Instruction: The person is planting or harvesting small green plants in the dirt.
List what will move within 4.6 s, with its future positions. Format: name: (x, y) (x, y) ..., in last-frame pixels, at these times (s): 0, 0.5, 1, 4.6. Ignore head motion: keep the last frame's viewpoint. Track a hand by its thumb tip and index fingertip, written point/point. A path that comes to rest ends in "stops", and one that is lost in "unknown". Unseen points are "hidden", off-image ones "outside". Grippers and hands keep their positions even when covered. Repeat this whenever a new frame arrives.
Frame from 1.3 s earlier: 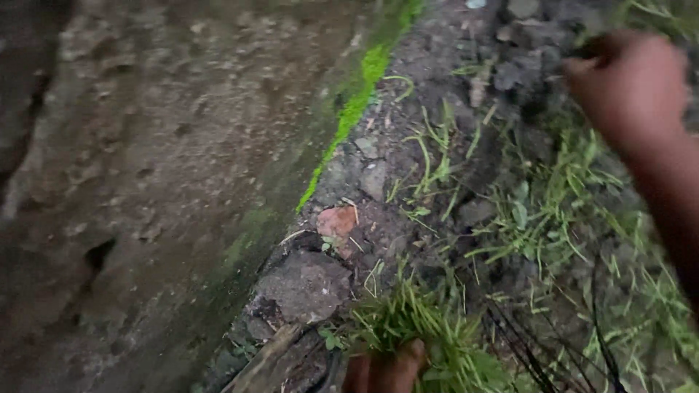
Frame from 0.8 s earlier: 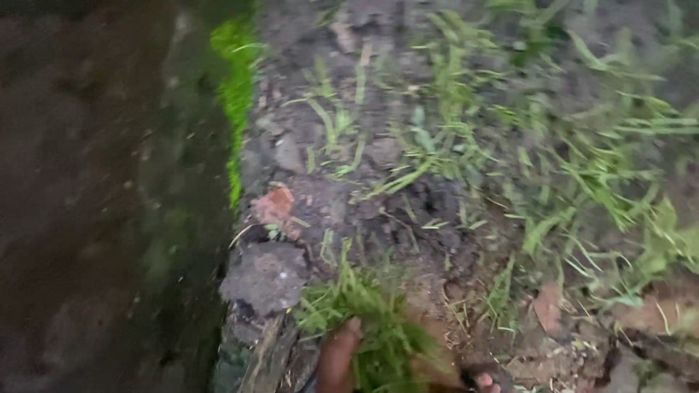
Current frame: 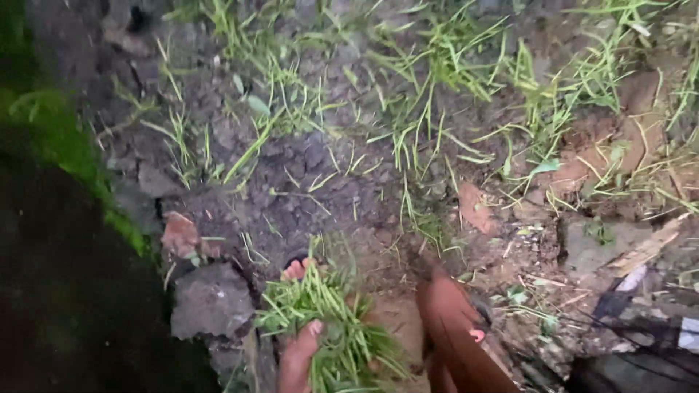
large bunch of green plant stems: (333, 327) (363, 308) (349, 289) hidden
left hand: (335, 316)/(305, 267) (350, 306)/(348, 286) (339, 298)/(335, 292) unknown
right hand: (436, 282)/(440, 281) (482, 317)/(482, 315) (550, 335)/(540, 329) outside

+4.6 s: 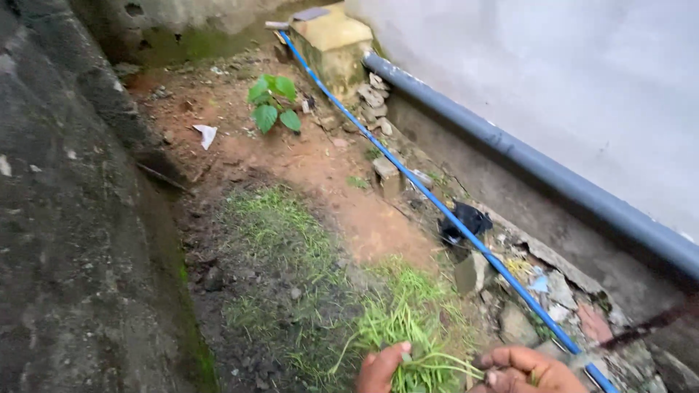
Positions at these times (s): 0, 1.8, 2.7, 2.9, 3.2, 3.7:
large bunch of green plant stems: hidden (322, 303) (381, 314) (397, 325) (408, 329) (358, 360)
small sprig of green stem cuttings: (457, 365) hidden (509, 345) (496, 328) (497, 315) (480, 284)

